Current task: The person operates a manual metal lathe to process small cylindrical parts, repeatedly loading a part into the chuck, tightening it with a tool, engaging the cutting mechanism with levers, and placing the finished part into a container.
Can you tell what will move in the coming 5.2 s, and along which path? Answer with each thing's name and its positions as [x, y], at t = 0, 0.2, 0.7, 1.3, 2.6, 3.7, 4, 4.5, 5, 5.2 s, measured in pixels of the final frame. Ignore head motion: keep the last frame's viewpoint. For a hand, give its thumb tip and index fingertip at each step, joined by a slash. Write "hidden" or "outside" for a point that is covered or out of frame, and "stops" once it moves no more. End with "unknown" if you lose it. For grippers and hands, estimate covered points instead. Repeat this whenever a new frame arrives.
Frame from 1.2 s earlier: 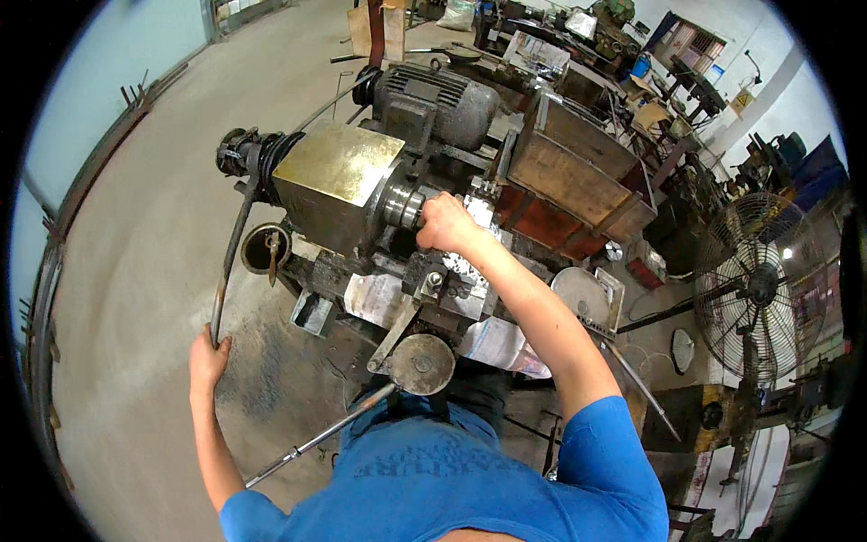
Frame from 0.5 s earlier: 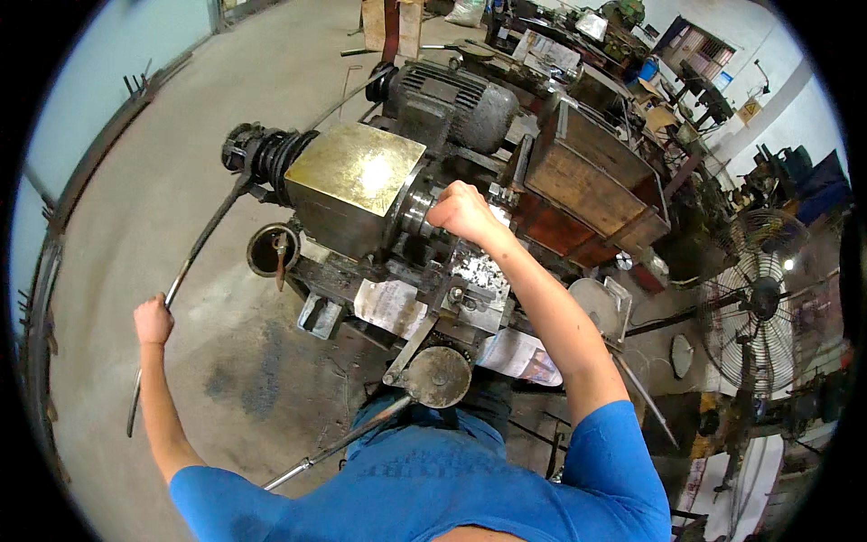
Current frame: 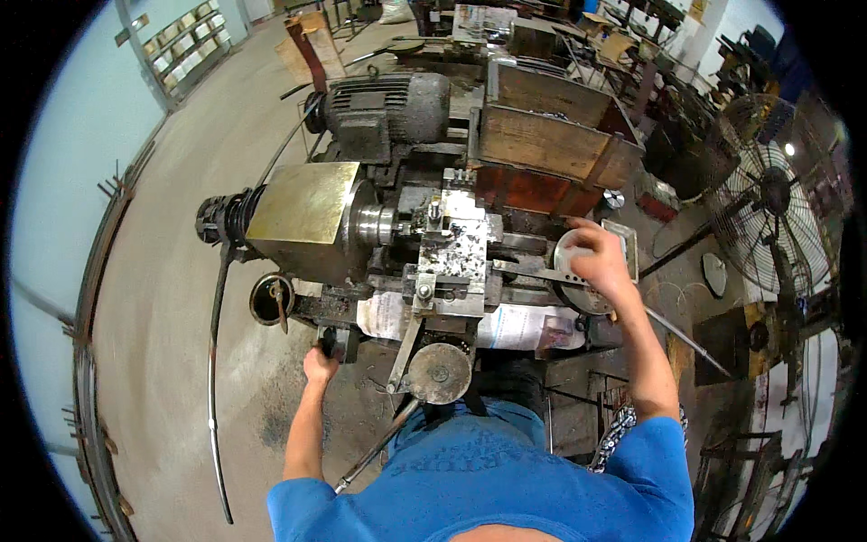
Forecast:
long bent collet clamping lever: [213, 352] [213, 352] [213, 352] [213, 352] [213, 352] [240, 324] [235, 336] [251, 333] [277, 344] [277, 344]
steel carriage feed lever: [685, 339] [685, 339] [646, 367] [617, 377] [683, 331] stops
lathe carriage with tool posts: [454, 253] [454, 253] [440, 257] [434, 255] [455, 258] stops
cross-slide disc with steel handle: [439, 373] [439, 373] [421, 378] [413, 376] [439, 373] stops
small cylindrical metal part: [402, 226] [402, 226] [402, 226] [402, 226] [402, 226] [565, 109] hidden hidden hidden hidden
small cylindrical metal part: hidden hidden hidden hidden hidden hidden hidden hidden [655, 386] [628, 377]
left hand: [331, 354]/[322, 345] [309, 349]/[312, 338] [304, 391]/[297, 383] [309, 385]/[304, 377] [277, 336]/[272, 326] [246, 343]/[244, 350] [232, 343]/[232, 350] [231, 338]/[231, 346] [229, 333]/[218, 321] [360, 293]/[356, 272]
right hand: [577, 260]/[573, 246] [636, 299]/[635, 289] [646, 384]/[654, 380] [613, 409]/[625, 405] [440, 253]/[437, 234] [570, 148]/[571, 118] [665, 321]/[670, 307] [628, 406]/[633, 405] [644, 399]/[649, 393] [569, 377]/[574, 358]

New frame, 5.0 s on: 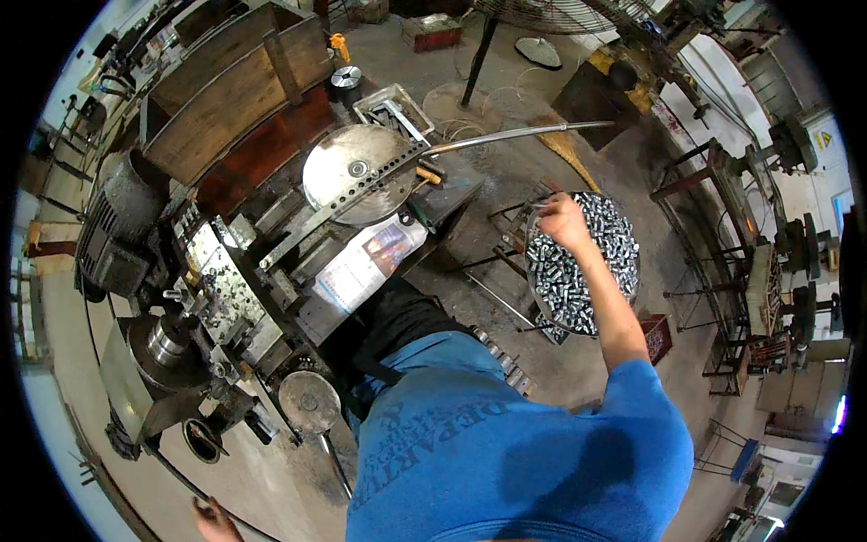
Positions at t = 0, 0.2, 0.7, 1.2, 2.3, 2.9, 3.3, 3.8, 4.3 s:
long bent collet clamping lever: [202, 496] [202, 496] [202, 496] [202, 496] [233, 501] [205, 513] [219, 519] stops
steel carriage feed lever: [518, 133] [518, 133] [518, 133] [518, 133] [518, 133] [518, 133] [518, 133] [519, 154] [498, 238]
large feed disc with perforated link bar: [358, 172] [358, 172] [358, 172] [358, 172] [358, 172] [358, 172] [358, 172] [384, 162] [378, 161]
lathe carriage with tool posts: [230, 298] [230, 298] [230, 298] [230, 298] [230, 298] [230, 298] [230, 298] [252, 282] [238, 293]
cross-slide disc with steel handle: [309, 401] [309, 401] [309, 401] [309, 401] [309, 401] [309, 401] [309, 401] [337, 379] [327, 390]
small cylindrical metal part: [540, 205] [494, 230] [282, 351] [226, 378] [180, 312] stops
left hand: [205, 498]/[194, 497] [198, 411]/[185, 396] [279, 362]/[259, 334] [204, 402]/[205, 361] [255, 507]/[255, 514] [220, 521]/[213, 521] [271, 432]/[263, 427] [285, 461]/[278, 460] [296, 456]/[290, 452]
right hand: [540, 226]/[540, 216] [417, 299]/[404, 277] [316, 390]/[296, 373] [260, 399]/[233, 398] [185, 329]/[187, 312] [174, 329]/[170, 318] [365, 182]/[357, 173] [524, 165]/[525, 148] [513, 263]/[521, 245]

